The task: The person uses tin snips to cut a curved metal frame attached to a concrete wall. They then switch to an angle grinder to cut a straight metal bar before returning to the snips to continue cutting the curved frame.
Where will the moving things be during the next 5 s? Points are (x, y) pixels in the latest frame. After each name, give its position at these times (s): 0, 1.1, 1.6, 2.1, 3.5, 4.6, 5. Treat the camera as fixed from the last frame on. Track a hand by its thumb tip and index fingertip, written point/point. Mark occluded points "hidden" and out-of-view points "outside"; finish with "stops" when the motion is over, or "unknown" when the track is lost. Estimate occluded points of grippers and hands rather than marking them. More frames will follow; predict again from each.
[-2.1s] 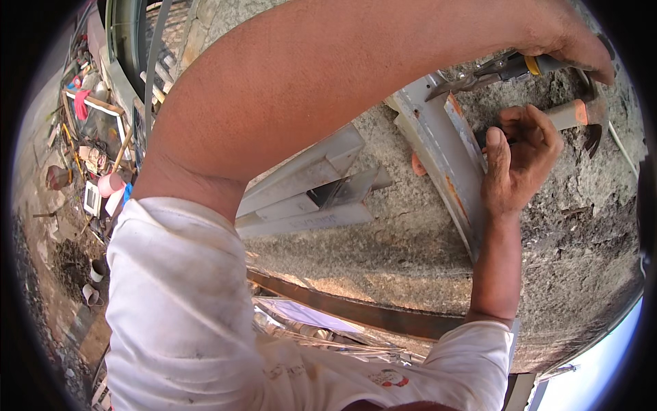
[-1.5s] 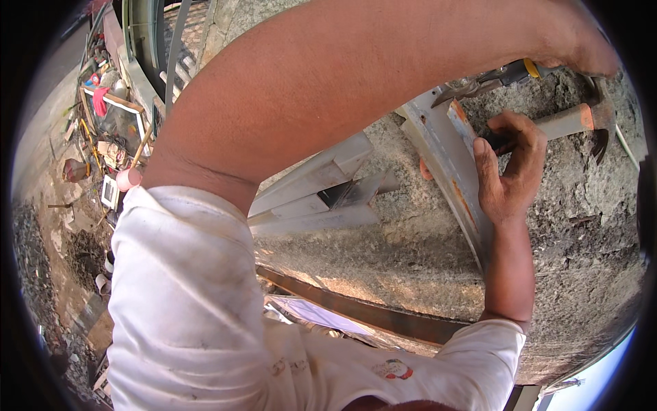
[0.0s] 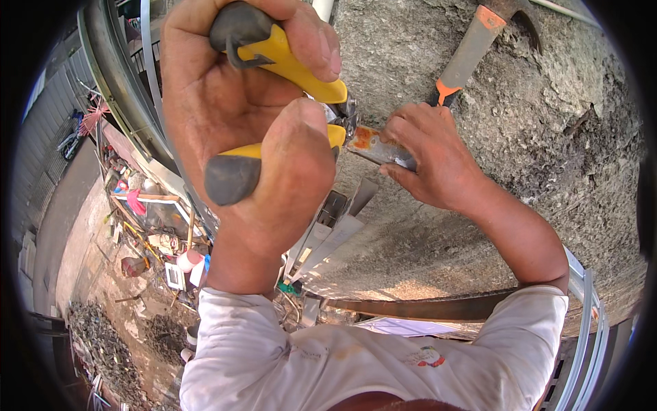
yellow-handled tin snips: (313, 98) (399, 32) (350, 73) (201, 136) (387, 299) (560, 111) (489, 108)
curved rusty metal frame: (385, 151) (385, 151) (385, 151) (385, 151) (385, 151) (419, 133) (415, 132)
left hand: (320, 110)/outside outside outside (147, 95)/(146, 107) (366, 255)/(362, 254) (305, 46)/(297, 51) (310, 65)/(302, 71)
right hand: (394, 165)/(390, 136) (400, 137)/(401, 110) (402, 134)/(398, 109) (397, 135)/(399, 108) (420, 341)/(391, 270) (520, 83)/(587, 64) (457, 88)/(497, 54)

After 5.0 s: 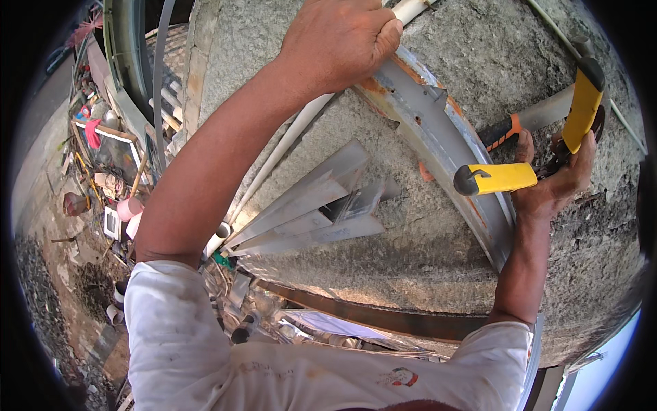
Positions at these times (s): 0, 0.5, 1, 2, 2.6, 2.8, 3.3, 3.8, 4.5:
yellow-handled tin snips: (549, 162) (535, 160) (531, 163) (531, 162) (532, 166) (529, 160) (529, 167) stops
curved rusty metal frame: (450, 147) (450, 142) (447, 144) (438, 145) (441, 147) (438, 139) (438, 145) (441, 146) (437, 141)
left hand: (397, 32)/(376, 33) (400, 69)/(373, 54) (403, 24)/(382, 25) (391, 16)/(367, 21) (404, 34)/(394, 29) (406, 41)/(387, 37) (417, 43)/(403, 33) (413, 77)/(384, 70) (419, 75)/(379, 65)
right hand: (520, 130)/(583, 130) (511, 130)/(565, 117) (507, 133)/(559, 113) (508, 134)/(555, 103) (512, 134)/(557, 99) (508, 132)/(552, 97) (511, 138)/(551, 102) (508, 139)/(551, 105) (507, 137)/(545, 102)

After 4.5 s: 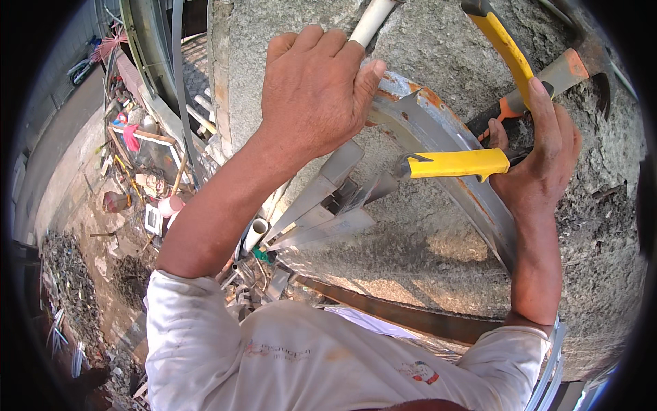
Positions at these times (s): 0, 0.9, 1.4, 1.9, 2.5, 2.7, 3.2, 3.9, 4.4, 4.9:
yellow-handled tin snips: (516, 152) (518, 154) (516, 157) (510, 152) (508, 163) (505, 165) (501, 157) stops
curved rusty metal frame: (439, 134) (437, 134) (441, 136) (434, 131) (438, 134) (428, 131) (426, 125) (420, 119) (431, 124) (422, 119)
left hand: (387, 70)/(356, 65) (390, 63)/(367, 48) (381, 85)/(357, 76) (381, 55)/(372, 46) (346, 33)/(339, 8) (271, 7)/(283, 16) (302, 15)/(300, 23) (287, 19)/(277, 30) (289, 30)/(278, 64) (282, 17)/(282, 43)
right hand: (502, 122)/(524, 73) (499, 128)/(527, 78) (500, 125)/(533, 87) (499, 123)/(523, 75) (500, 128)/(519, 75) (499, 127)/(518, 75) (499, 127)/(510, 72) (495, 127)/(504, 78) stops

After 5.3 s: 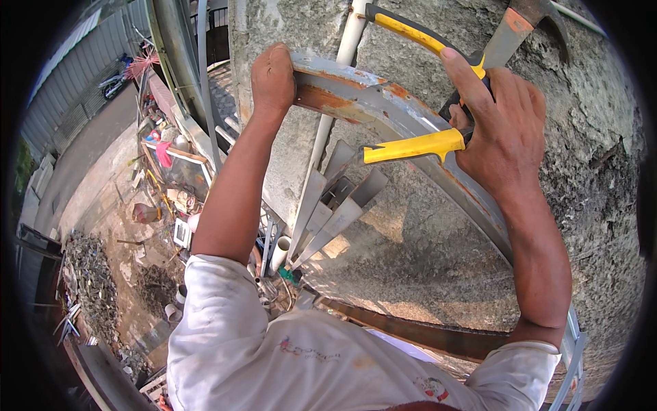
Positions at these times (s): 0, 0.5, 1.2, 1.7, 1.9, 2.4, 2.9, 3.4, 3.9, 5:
left hand: (280, 47)/(284, 63) (277, 44)/(283, 63) (269, 59)/(276, 81) (304, 25)/(304, 31) (303, 34)/(308, 57) (280, 44)/(284, 54) (296, 39)/(302, 48) (272, 69)/(273, 86) (271, 75)/(284, 81) (265, 106)/(277, 105)

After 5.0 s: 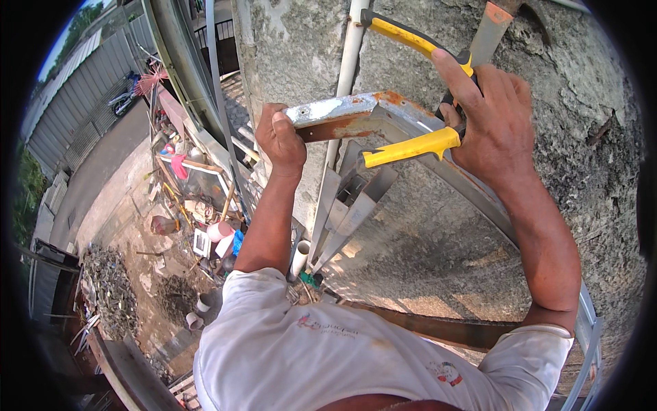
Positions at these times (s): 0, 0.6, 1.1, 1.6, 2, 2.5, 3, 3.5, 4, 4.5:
yellow-handled tin snips: (458, 134) (476, 126) (527, 193) (423, 268) (407, 286) (451, 262) (484, 69) (439, 30) (405, 24) (363, 16)
curved rusty metal frame: (406, 123) (416, 121) (423, 125) stops
left hand: (279, 114)/(290, 112) (289, 61)/(303, 66) (297, 48)/(301, 52) (365, 304)/(371, 253) (403, 324)/(407, 278) (431, 307)/(451, 241) (371, 43)/(360, 42) (373, 35)/(371, 37) (374, 37)/(374, 31) (368, 33)/(372, 28)
right hand: (458, 112)/(432, 55) (462, 94)/(472, 30) (521, 206)/(516, 149) (408, 282)/(425, 238) (390, 302)/(412, 264) (429, 303)/(524, 216) unknown

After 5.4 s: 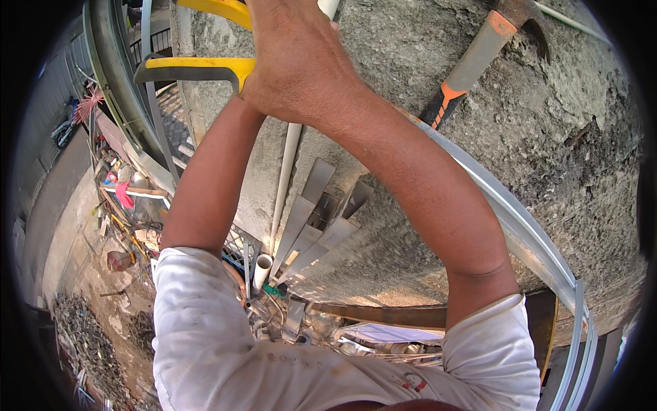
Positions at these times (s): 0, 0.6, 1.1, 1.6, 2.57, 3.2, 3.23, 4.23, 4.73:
yellow-handled tin snips: (234, 64) (261, 128) (267, 145) (253, 155) (268, 118) (270, 107) (270, 107) (250, 97) (258, 109)
left hand: (327, 38)/(328, 23) (136, 111)/(174, 94) (193, 201)/(188, 168) (189, 182)/(185, 170) (226, 134)/(199, 90) (196, 229)/(226, 53) (195, 228)/(222, 51) (182, 196)/(210, 66) (189, 180)/(209, 96)
right hand: (254, 69)/(244, 1) (192, 184)/(158, 151) (221, 207)/(185, 180) (248, 241)/(235, 198) (261, 158)/(235, 105) (260, 140)/(242, 93) (261, 139)/(242, 94) (229, 132)/(240, 70) (251, 108)/(235, 94)

